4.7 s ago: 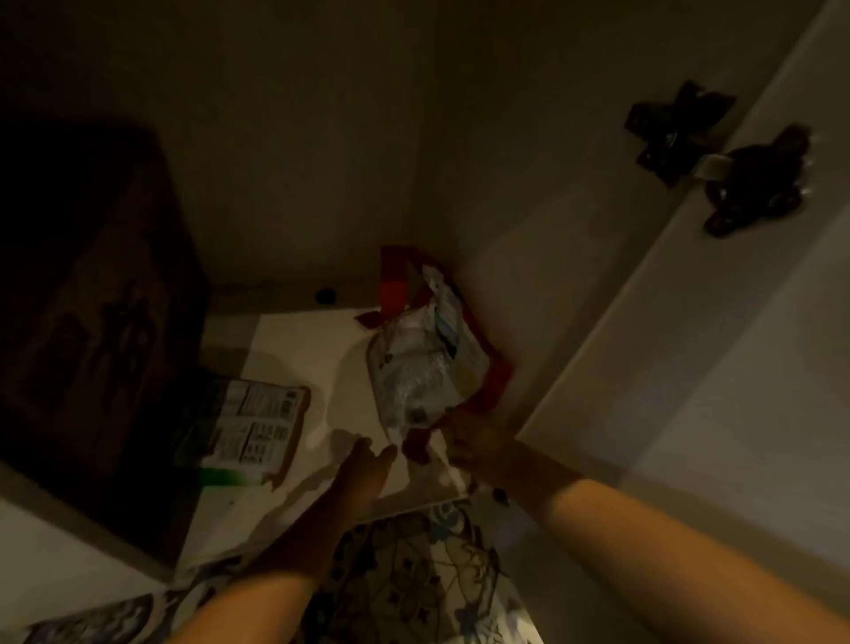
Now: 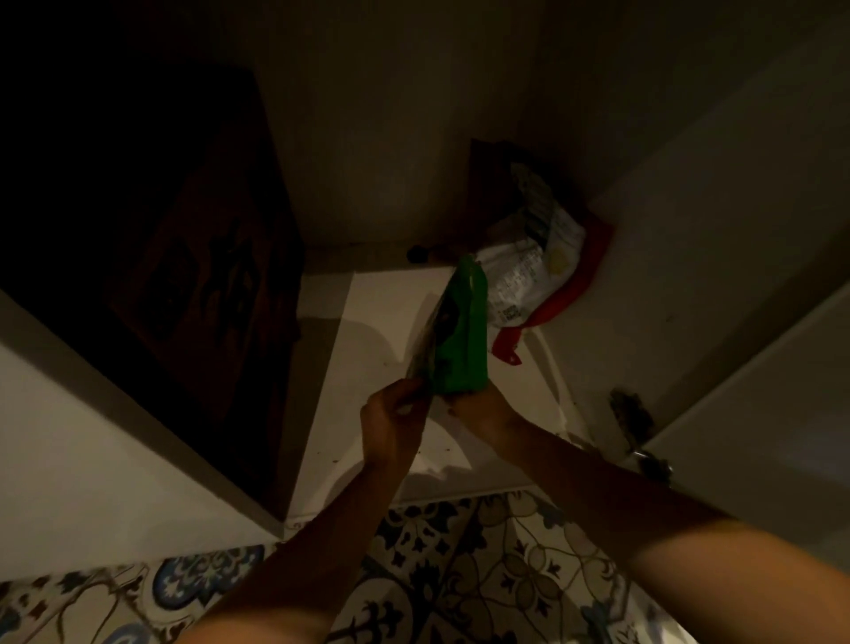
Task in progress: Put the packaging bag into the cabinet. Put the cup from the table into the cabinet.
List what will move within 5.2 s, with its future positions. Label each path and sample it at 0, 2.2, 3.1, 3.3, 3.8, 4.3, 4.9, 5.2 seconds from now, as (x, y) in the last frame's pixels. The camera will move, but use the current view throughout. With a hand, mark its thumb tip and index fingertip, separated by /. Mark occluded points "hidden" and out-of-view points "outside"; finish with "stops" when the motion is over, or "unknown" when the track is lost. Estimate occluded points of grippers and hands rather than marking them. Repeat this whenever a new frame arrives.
green snack bag: (456, 332) (483, 276) (532, 286) outside outside outside hidden hidden
left hand: (424, 397)/(426, 380) (460, 322)/(468, 325) (487, 275)/(451, 227) (538, 205)/(476, 116) unknown
right hand: (441, 400)/(440, 385) (528, 275)/(528, 269) (518, 261)/(524, 224) (517, 212)/(522, 124) unknown

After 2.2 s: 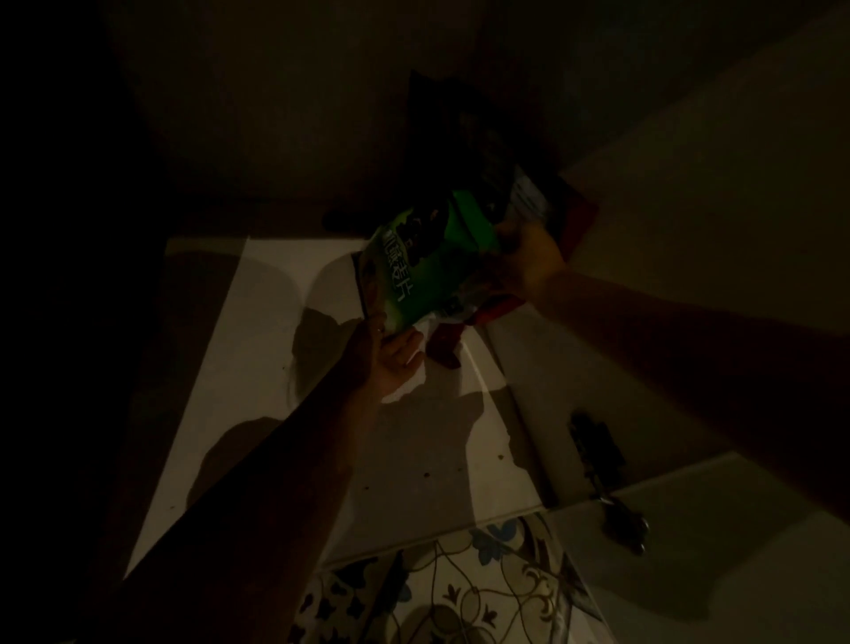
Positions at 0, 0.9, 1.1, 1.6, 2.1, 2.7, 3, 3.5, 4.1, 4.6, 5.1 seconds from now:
green snack bag: (425, 262) (545, 316) hidden hidden hidden hidden hidden hidden hidden hidden hidden
left hand: (390, 317)/(400, 319) (439, 270)/(382, 182) (681, 104)/outside unknown
right hand: (482, 262)/(480, 253) (487, 250)/(495, 190) (567, 137)/outside unknown

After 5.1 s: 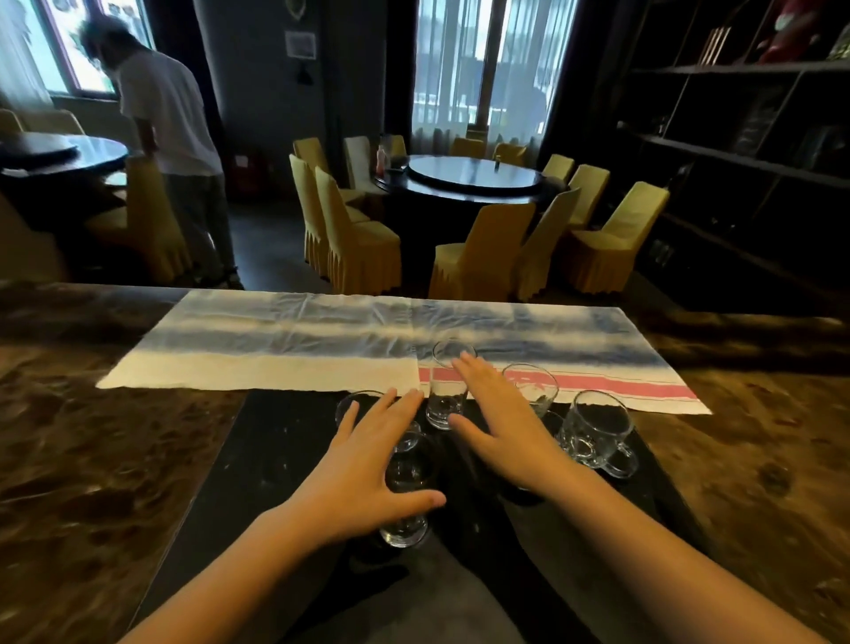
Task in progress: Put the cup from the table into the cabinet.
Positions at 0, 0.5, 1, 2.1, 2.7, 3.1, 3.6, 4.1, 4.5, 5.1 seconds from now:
tall clear glass: (402, 494) (404, 489) (402, 491) (290, 490) (247, 490) (247, 462) (246, 461) (245, 460) (248, 461) (247, 452)
tall clear glass: (448, 386) (446, 385) (452, 405) (381, 483) (316, 490) (315, 460) (310, 456) (306, 455) (306, 457) (311, 445)
left hand: (444, 492)/(422, 382) (439, 501)/(436, 421) (427, 506)/(425, 421) (281, 497)/(318, 418) (231, 497)/(272, 423) (232, 467)/(270, 404) (244, 458)/(278, 397) (246, 455)/(280, 398) (246, 456)/(281, 399) (307, 398)/(315, 356)
right hand: (443, 414)/(451, 353) (429, 374)/(434, 335) (436, 407)/(442, 345) (376, 489)/(359, 416) (313, 504)/(286, 433) (303, 472)/(290, 405) (298, 463)/(283, 399) (288, 460)/(277, 400) (285, 462)/(276, 402) (376, 422)/(364, 377)

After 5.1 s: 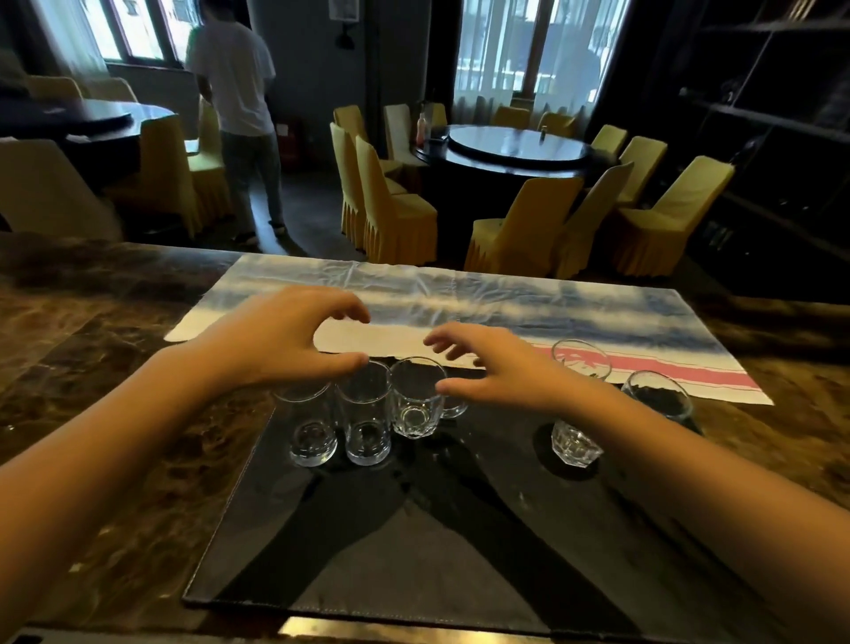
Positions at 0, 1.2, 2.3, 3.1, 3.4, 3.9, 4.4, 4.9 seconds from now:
glass mug with handle: (417, 398) (417, 398) (415, 406) (424, 474) (393, 500) (391, 491) (394, 476) (398, 477)
glass mug with handle: (657, 404) (657, 404) (654, 415) (611, 512) (511, 478) (469, 479) (466, 485) (468, 487)
left hand: (370, 357)/(375, 318) (534, 446)/(529, 364) (440, 421)/(445, 370) (435, 478)/(480, 453) (388, 498)/(450, 480) (382, 509)/(452, 467) (431, 508)/(429, 415) (422, 499)/(437, 419)
right hand: (433, 385)/(420, 342) (656, 450)/(678, 377) (637, 427)/(621, 369) (601, 528)/(567, 449) (501, 504)/(482, 426) (451, 511)/(447, 429) (467, 510)/(418, 441) (462, 512)/(421, 441)

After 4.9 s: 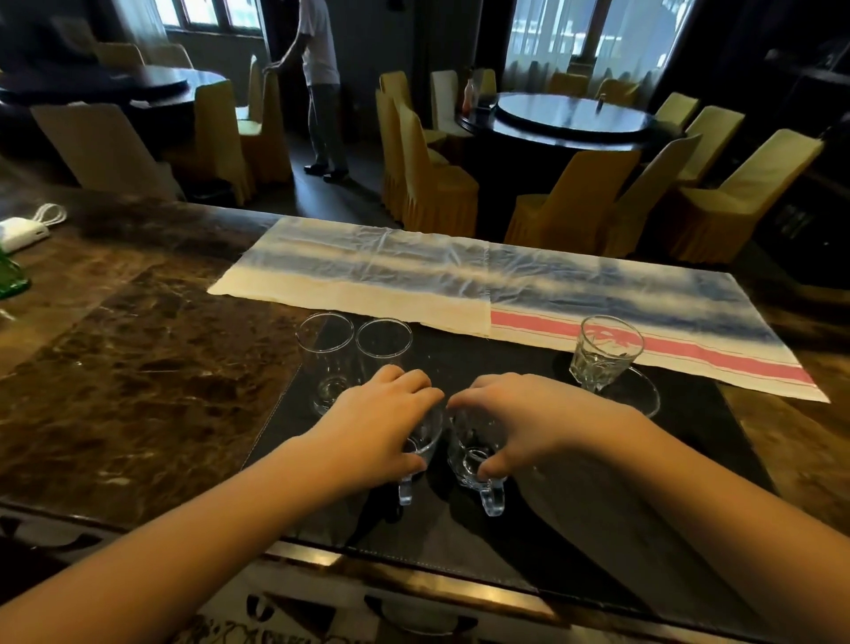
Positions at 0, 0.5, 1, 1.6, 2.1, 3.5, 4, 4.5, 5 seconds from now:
glass mug with handle: (416, 438) (326, 446) (284, 439) (279, 437) (354, 454) stops
glass mug with handle: (478, 447) (428, 450) (380, 445) stops
short faceted glass tumbler: (606, 352) (606, 352) (606, 352) (606, 352) (606, 352) (592, 344) (507, 344) (475, 406) (474, 407)
short faceted glass tumbler: (624, 396) (624, 396) (624, 396) (624, 396) hidden (604, 394) (593, 420) (555, 424) (546, 420)
left hand: (433, 455)/(454, 381) (345, 465)/(387, 393) (305, 456)/(353, 389) (321, 455)/(358, 379) (475, 398)/(500, 337) (625, 357)/(615, 325) (531, 342)/(538, 316) (498, 420)/(518, 372) (493, 427)/(516, 378)
right hand: (471, 471)/(437, 401) (412, 477)/(407, 408) (349, 466)/(363, 399) (345, 467)/(348, 378) (498, 402)/(493, 347) (586, 406)/(607, 350) (578, 429)/(583, 364) (540, 438)/(541, 365) (530, 437)/(535, 364)

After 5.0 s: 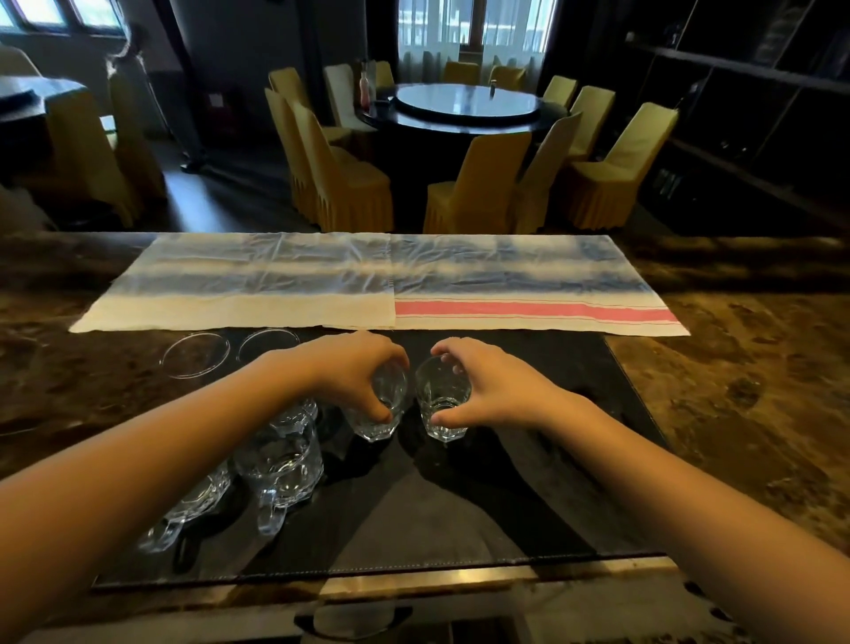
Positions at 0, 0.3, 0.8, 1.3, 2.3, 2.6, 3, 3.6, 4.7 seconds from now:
glass mug with handle: (189, 491) (189, 491) (189, 491) (189, 491) (44, 537) (25, 558) outside outside outside
glass mug with handle: (280, 462) (280, 462) (280, 462) (280, 462) (280, 468) (273, 475) (254, 570) outside (419, 632)
left hand: (394, 418)/(414, 365) (395, 413)/(415, 361) (398, 413)/(413, 354) (373, 446)/(373, 359) (196, 496)/(213, 398) (188, 510)/(206, 409) (167, 622)/(208, 491) outside outside/(399, 616)
right hand: (428, 420)/(429, 348) (428, 423)/(430, 351) (427, 422)/(431, 349) (390, 427)/(395, 358) (235, 486)/(255, 400) (230, 500)/(251, 409) (197, 616)/(231, 496) outside outside/(416, 608)

